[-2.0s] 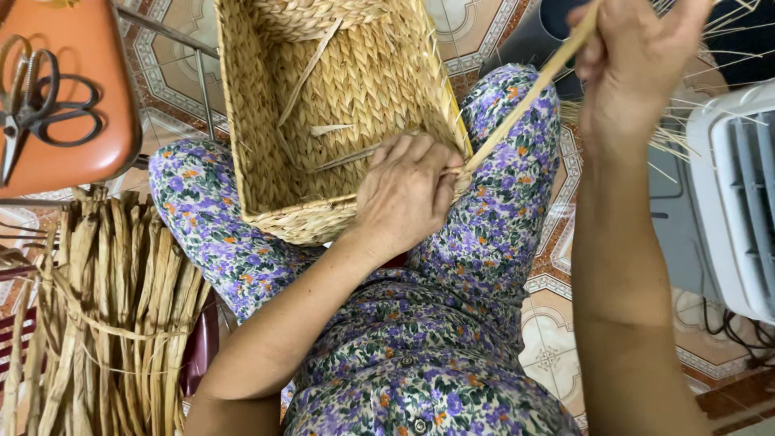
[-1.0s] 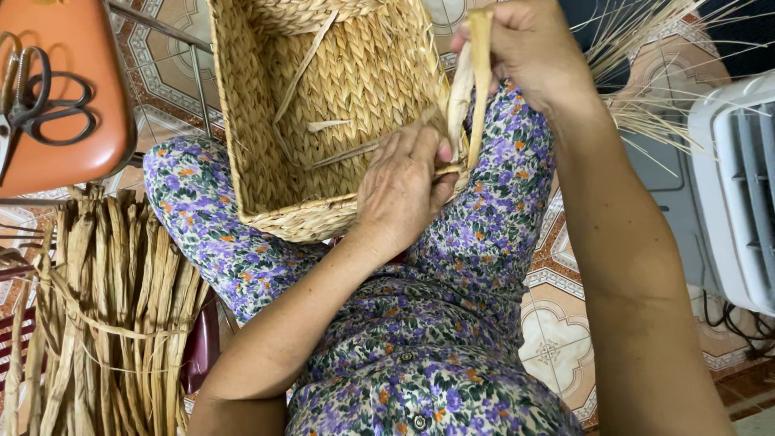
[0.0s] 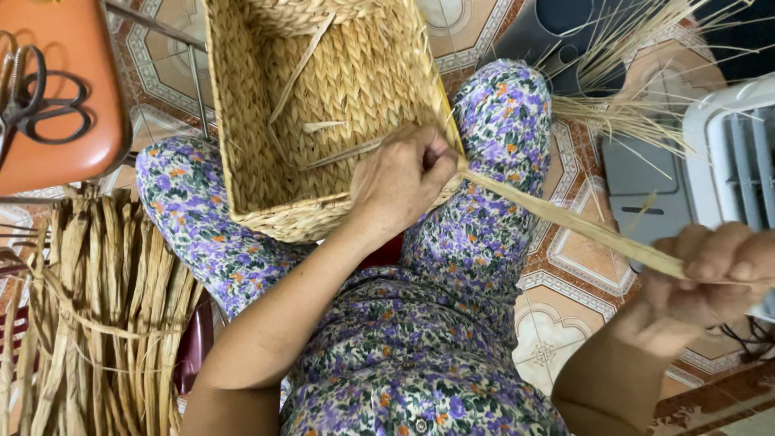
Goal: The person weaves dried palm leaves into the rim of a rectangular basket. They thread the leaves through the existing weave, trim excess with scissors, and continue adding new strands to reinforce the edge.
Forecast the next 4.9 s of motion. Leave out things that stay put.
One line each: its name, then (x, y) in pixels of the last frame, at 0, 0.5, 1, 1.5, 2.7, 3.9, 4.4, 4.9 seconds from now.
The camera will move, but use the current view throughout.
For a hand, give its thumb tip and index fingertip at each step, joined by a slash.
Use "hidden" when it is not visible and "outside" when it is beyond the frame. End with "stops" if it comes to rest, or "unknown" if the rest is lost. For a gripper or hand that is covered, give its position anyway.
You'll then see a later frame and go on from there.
rectangular woven basket: (327, 103) (329, 100) (319, 101) (328, 125) stops
long flat dried leaf strand: (593, 230) (579, 208) (559, 46) (421, 17) (343, 127) (209, 94) (203, 116) (217, 155)
left hand: (449, 157)/(436, 159) (448, 185)/(449, 166) (405, 199)/(421, 180) (280, 212)/(281, 209) (201, 222)/(195, 207) (237, 228)/(222, 215) (229, 227)/(196, 210) (213, 221)/(211, 217)
right hand: (746, 279)/(728, 277) (609, 198)/(560, 235) (545, 34)/(499, 42) (392, 23)/(390, 67) (336, 130)/(338, 73) (207, 86)/(215, 115) (215, 121)/(227, 142) (247, 220)/(243, 200)

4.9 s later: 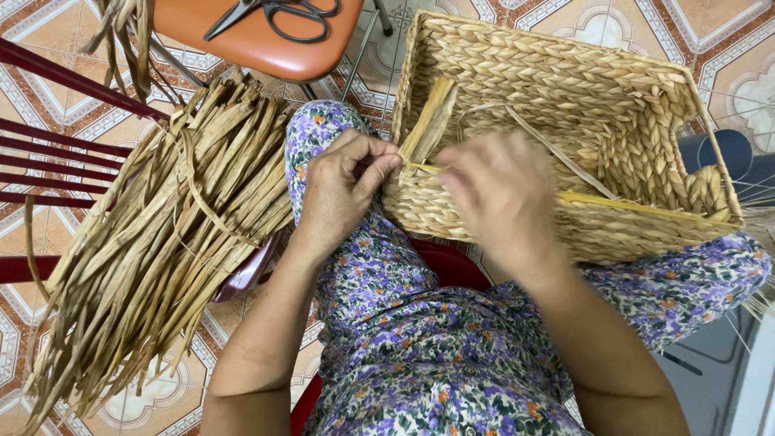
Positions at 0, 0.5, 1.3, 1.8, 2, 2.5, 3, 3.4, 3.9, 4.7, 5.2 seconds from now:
long flat dried leaf strand: (436, 109) (400, 274) (510, 278) (446, 46) (490, 38) (461, 59) (427, 99) (438, 118) (413, 269) (463, 299) (465, 265)
left hand: (394, 161)/(391, 156) (391, 161)/(389, 154) (400, 174)/(411, 158) (412, 148)/(404, 151) (409, 171)/(405, 157) (405, 177)/(397, 151) (407, 187)/(410, 139) (414, 152)/(402, 157) (420, 150)/(402, 154) (400, 166)/(416, 154) (415, 213)/(427, 192)
right hand: (434, 179)/(444, 160) (403, 352)/(395, 347) (467, 260)/(465, 254) (473, 13)/(441, 17) (500, 26)/(501, 29) (469, 44)/(447, 52) (435, 100)/(421, 93) (416, 199)/(426, 173) (438, 297)/(424, 291) (433, 287)/(434, 271) (469, 263)/(467, 246)

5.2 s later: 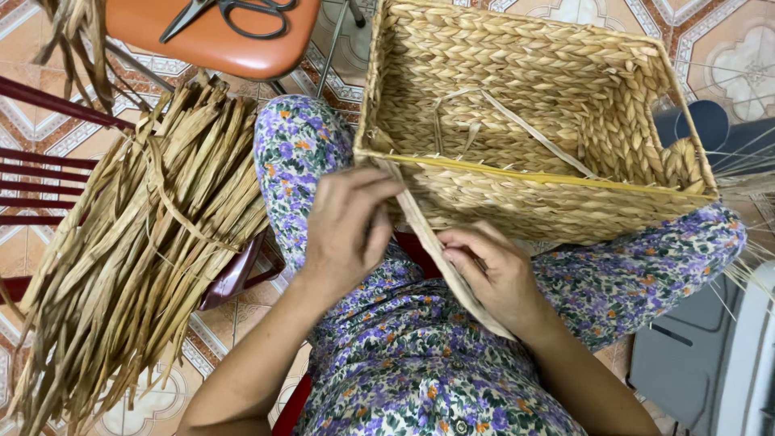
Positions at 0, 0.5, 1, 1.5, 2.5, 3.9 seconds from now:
long flat dried leaf strand: (442, 257) (405, 258) (418, 254) (415, 191) (426, 191) (434, 185)
thin dried leaf sliver: hidden (441, 204) (326, 201) (332, 174) (382, 185) (252, 102)
left hand: (384, 208)/(394, 186) (409, 253)/(391, 261) (425, 259)/(407, 247) (376, 200)/(381, 173) (366, 192)/(372, 196) (241, 119)/(261, 123)
right hand: (446, 255)/(443, 237) (462, 243)/(460, 238) (404, 209)/(394, 199) (421, 200)/(428, 192) (443, 194)/(439, 203) (450, 192)/(450, 197)

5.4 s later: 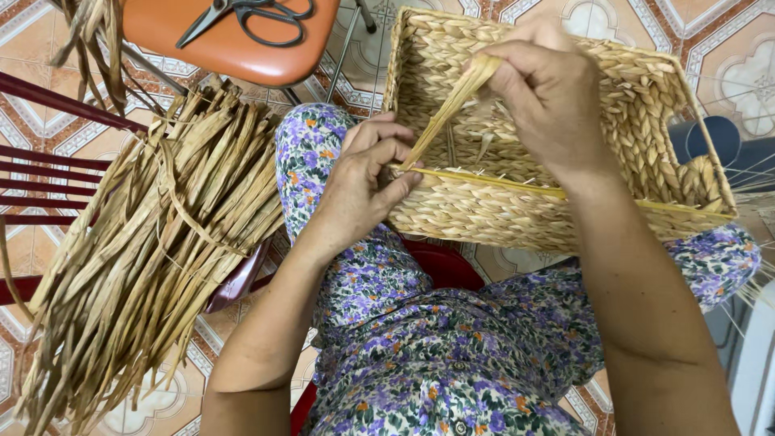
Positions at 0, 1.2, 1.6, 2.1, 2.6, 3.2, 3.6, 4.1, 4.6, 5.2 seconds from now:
long flat dried leaf strand: (472, 79) (418, 128) (425, 236) (494, 276) (433, 134) (469, 71) (439, 105) (414, 145) (427, 185) (505, 233)
left hand: (418, 180)/(411, 165) (407, 151)/(398, 158) (412, 152)/(401, 157) (409, 172)/(412, 161) (412, 175)/(416, 162) (424, 186)/(416, 164) (418, 179)/(404, 153) (417, 186)/(411, 158) (424, 161)/(407, 158) (421, 168)/(420, 152)
right hand: (488, 61)/(477, 67) (420, 205)/(419, 198) (472, 223)/(448, 210) (464, 270)/(463, 252) (466, 95)/(450, 98) (491, 43)/(471, 54) (447, 92)/(436, 89) (436, 152)/(436, 161) (434, 237)/(440, 233) (471, 212)/(459, 210)

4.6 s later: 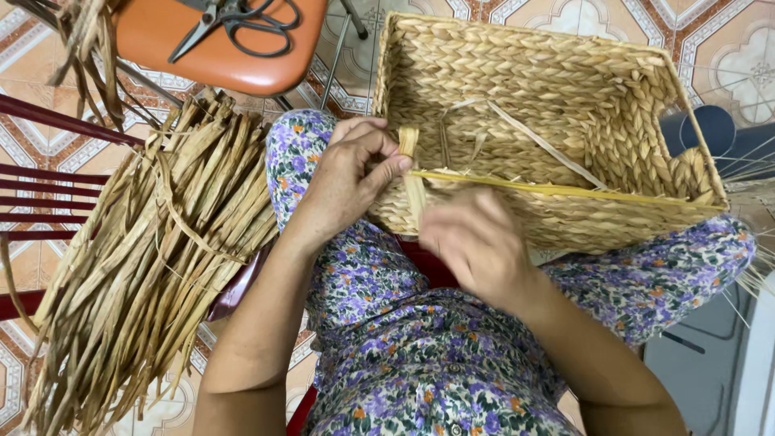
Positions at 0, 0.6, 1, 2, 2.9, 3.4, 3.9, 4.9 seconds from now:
long flat dried leaf strand: (414, 188) (494, 232) (423, 195) (458, 104) (439, 147) (444, 235) (452, 210) (462, 107)
left hand: (411, 164)/(395, 162) (408, 171)/(407, 155) (406, 175)/(416, 164) (421, 185)/(407, 160) (425, 163)/(414, 167) (428, 152)/(405, 163) (420, 186)/(428, 173) (435, 187)/(420, 171)
right hand: (423, 239)/(428, 235) (460, 213)/(448, 211) (440, 221)/(430, 213) (469, 82)/(461, 77) (444, 203)/(444, 182) (482, 237)/(467, 219) (465, 251)/(460, 241) (481, 84)/(474, 81)

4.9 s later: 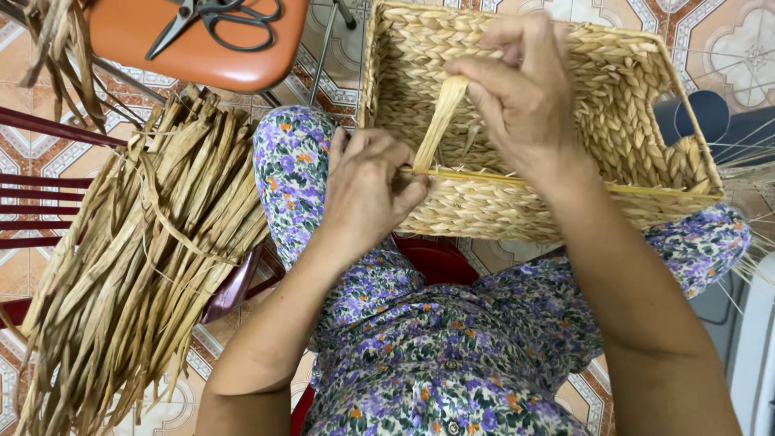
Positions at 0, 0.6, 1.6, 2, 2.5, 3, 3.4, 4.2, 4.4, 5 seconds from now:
long flat dried leaf strand: (448, 99) (422, 137) (433, 225) (448, 202) (446, 84) (447, 130) (435, 142) (445, 202) (459, 214) (465, 226)
left hand: (423, 183)/(408, 166) (413, 181)/(397, 154) (419, 160)/(401, 160) (410, 181)/(429, 171) (427, 161)/(418, 163) (431, 185)/(423, 167) (429, 183)/(415, 166) (425, 162)/(409, 171) (428, 159)/(413, 166) (424, 185)/(442, 168)
right hand: (467, 75)/(459, 72) (427, 137)/(416, 127) (442, 208)/(414, 201) (458, 238)/(453, 232) (458, 67)/(481, 5) (465, 116)/(449, 106) (447, 138)/(431, 130) (447, 234)/(451, 232) (480, 237)/(468, 224) (454, 239)/(453, 226)

